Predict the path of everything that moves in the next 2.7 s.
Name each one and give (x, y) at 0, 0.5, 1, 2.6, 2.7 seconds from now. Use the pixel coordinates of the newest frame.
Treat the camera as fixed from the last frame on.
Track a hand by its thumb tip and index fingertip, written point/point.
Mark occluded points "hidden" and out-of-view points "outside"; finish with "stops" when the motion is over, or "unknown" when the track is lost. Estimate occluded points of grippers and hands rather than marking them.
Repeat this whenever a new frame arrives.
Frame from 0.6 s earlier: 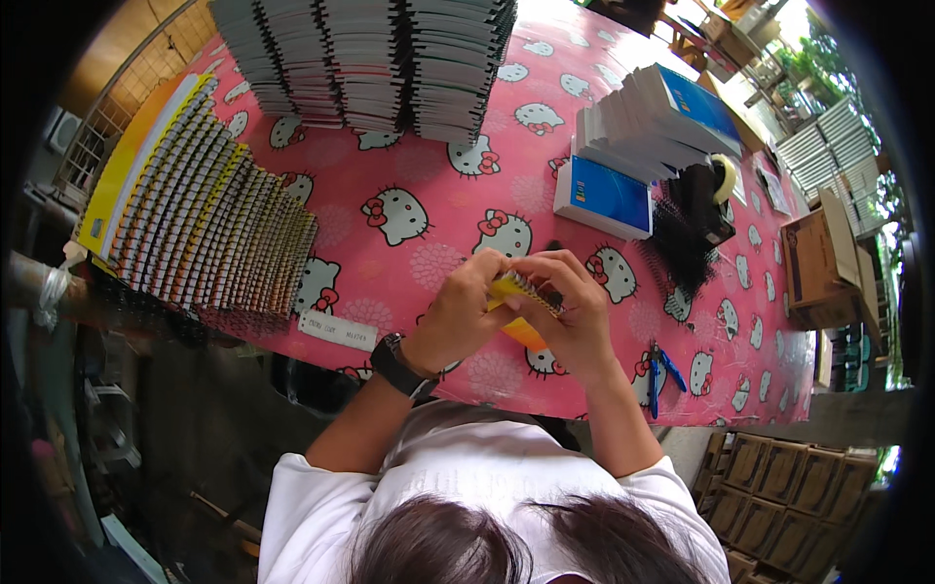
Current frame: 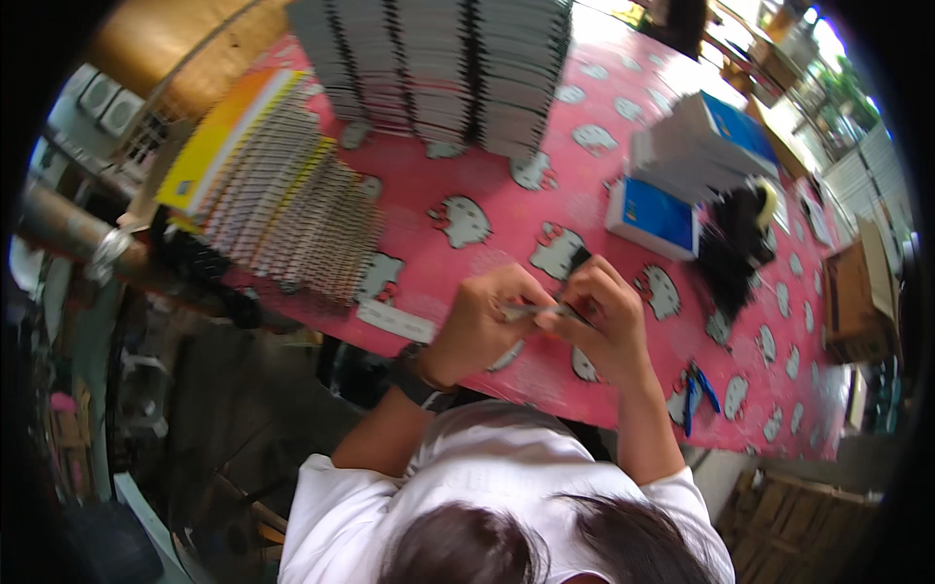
yellow-orange spiral notebook: (532, 312) (500, 318) (286, 142) (210, 146) (210, 146)
left hand: (551, 320)/(544, 306) (503, 316)/(488, 298) (151, 201)/(146, 160) (253, 259)/(264, 240) (245, 264)/(257, 247)
right hand: (539, 321)/(567, 300) (499, 314)/(508, 293) (301, 7)/outside (545, 297)/(541, 270) (521, 291)/(515, 261)

